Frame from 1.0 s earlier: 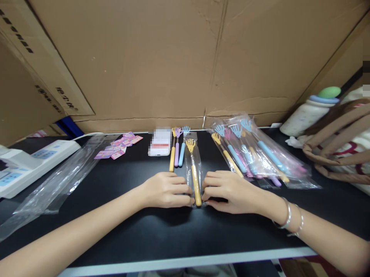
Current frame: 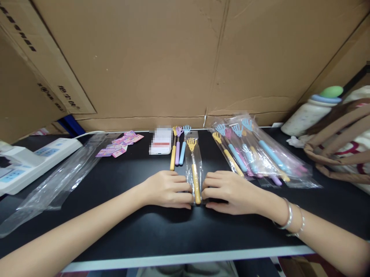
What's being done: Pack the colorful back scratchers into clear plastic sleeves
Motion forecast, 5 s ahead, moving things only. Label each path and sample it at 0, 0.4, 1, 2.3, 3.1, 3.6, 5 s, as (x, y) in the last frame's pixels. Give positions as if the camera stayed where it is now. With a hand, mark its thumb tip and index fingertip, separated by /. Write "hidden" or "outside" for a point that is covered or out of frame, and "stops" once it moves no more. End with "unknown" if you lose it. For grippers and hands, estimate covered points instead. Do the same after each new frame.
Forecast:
left hand: (193, 207)/(191, 197) (193, 205)/(188, 200) (193, 205)/(189, 198) (191, 199)/(189, 199) (190, 197)/(190, 200) (194, 203)/(188, 197) (189, 192)/(190, 191)
right hand: (207, 202)/(204, 200) (207, 199)/(208, 202) (206, 192)/(206, 193) stops

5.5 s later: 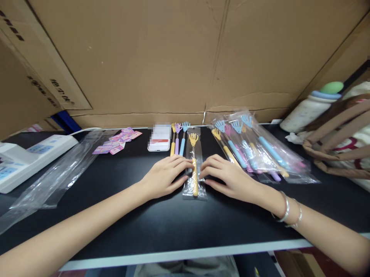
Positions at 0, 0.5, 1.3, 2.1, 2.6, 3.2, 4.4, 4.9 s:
left hand: (187, 176)/(194, 169) (187, 176)/(194, 169) (186, 177)/(193, 169) (188, 185)/(196, 171) (187, 185)/(196, 171) (186, 183)/(196, 173) (186, 182)/(197, 175) (187, 179)/(195, 177)
right hand: (206, 180)/(201, 180) (206, 180)/(196, 169) (206, 179)/(196, 165) (206, 180)/(198, 169) (207, 179)/(198, 168) (207, 179)/(199, 169) (208, 180)/(199, 169) (207, 170)/(201, 166)

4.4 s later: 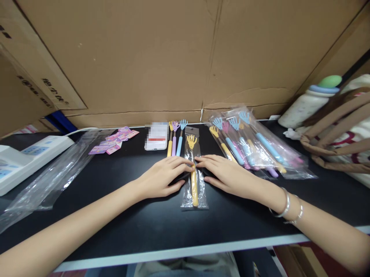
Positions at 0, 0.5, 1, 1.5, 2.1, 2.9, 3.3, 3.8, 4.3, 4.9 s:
yellow back scratcher in clear sleeve: (194, 168) (195, 168) (198, 166) (202, 163) (206, 158) (256, 141) stops
left hand: (183, 180)/(194, 173) (184, 177)/(192, 175) (184, 175)/(195, 172) (181, 172)/(188, 172) (179, 171)/(186, 172) (179, 171)/(183, 175) (180, 172)/(185, 175) (180, 172)/(184, 176) (180, 172)/(180, 175) (97, 138)/(100, 139)
right hand: (205, 177)/(196, 167) (204, 168)/(199, 164) (201, 169)/(204, 161) (206, 164)/(208, 158) (212, 164)/(210, 160) (253, 145)/(254, 138) (251, 140)/(251, 137) (199, 166)/(198, 170) (199, 166)/(195, 168) (202, 166)/(195, 169)

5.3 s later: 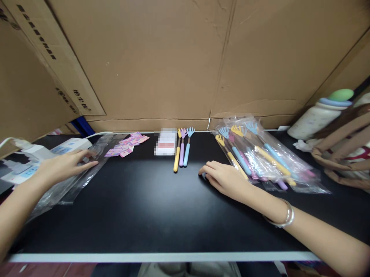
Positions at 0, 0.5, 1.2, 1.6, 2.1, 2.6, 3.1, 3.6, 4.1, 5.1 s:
empty clear plastic sleeve: (69, 177) (66, 169) (180, 175) (188, 183) (188, 185) (179, 182) (188, 167) (192, 162) (193, 155) (188, 136)
left hand: (98, 156)/(94, 157) (82, 153)/(83, 150) (174, 171)/(182, 165) (191, 185)/(197, 182) (201, 179)/(193, 180) (191, 172)/(184, 172) (166, 168)/(165, 170) (160, 171)/(164, 170) (158, 163)/(162, 164) (147, 142)/(143, 142)
right hand: (209, 174)/(202, 176) (209, 175)/(203, 176) (217, 168)/(208, 168) (205, 178)/(207, 180) (204, 176)/(210, 179) (210, 168)/(215, 171) (227, 148)/(232, 151) (233, 142)/(238, 145) (236, 139)/(238, 140) (240, 136)/(239, 133)

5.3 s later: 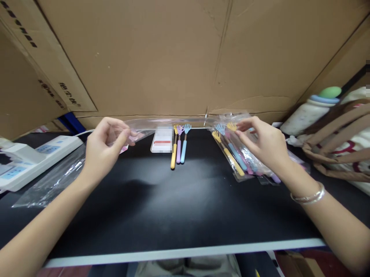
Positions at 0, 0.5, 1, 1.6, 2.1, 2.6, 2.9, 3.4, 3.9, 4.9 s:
empty clear plastic sleeve: (179, 122) (154, 123) (152, 122) (167, 128) (173, 134) (176, 135) (175, 135) (162, 120) (180, 85) (191, 154)
blue back scratcher: (184, 144) (184, 144) (188, 145) (215, 157) (227, 126) (237, 133) (234, 136) (229, 141) (232, 138) (229, 137)
left hand: (131, 130)/(125, 131) (121, 125)/(115, 126) (127, 129)/(122, 130) (133, 134)/(129, 135) (138, 141)/(136, 140) (140, 143)/(138, 142) (140, 143)/(138, 143) (129, 127)/(126, 125) (162, 90)/(157, 84) (199, 181)/(196, 177)
right hand: (237, 132)/(236, 129) (202, 157)/(195, 152) (190, 156)/(188, 153) (216, 162)/(216, 161) (232, 134)/(227, 129) (232, 135)/(230, 136) (231, 132)/(227, 139) (223, 137)/(224, 143) (227, 134)/(226, 139) (226, 135)/(222, 141)

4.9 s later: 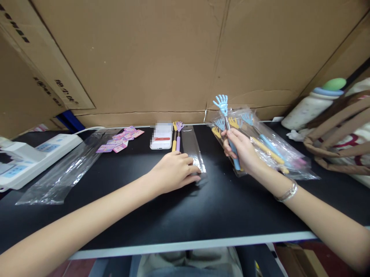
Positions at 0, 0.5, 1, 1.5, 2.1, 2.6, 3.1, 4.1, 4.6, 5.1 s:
blue back scratcher: (230, 132) (225, 134) (197, 154) (195, 154) (196, 154) (201, 148) (197, 155) (194, 158) (192, 164) (200, 150)
left hand: (199, 177)/(196, 173) (205, 174)/(193, 173) (199, 170)/(194, 172) (199, 171)/(198, 169) (199, 166)/(199, 168) (195, 168)/(196, 168) (192, 171)/(193, 169) (189, 168)/(193, 166) (187, 166)/(191, 168) (187, 164)/(192, 167)
right hand: (226, 130)/(222, 136) (222, 134)/(220, 140) (201, 174)/(204, 168) (202, 169)/(202, 167) (203, 168)/(203, 167) (206, 163)/(206, 163) (207, 166)/(208, 167) (201, 169)/(203, 170) (201, 173)/(206, 174) (203, 162)/(206, 165)

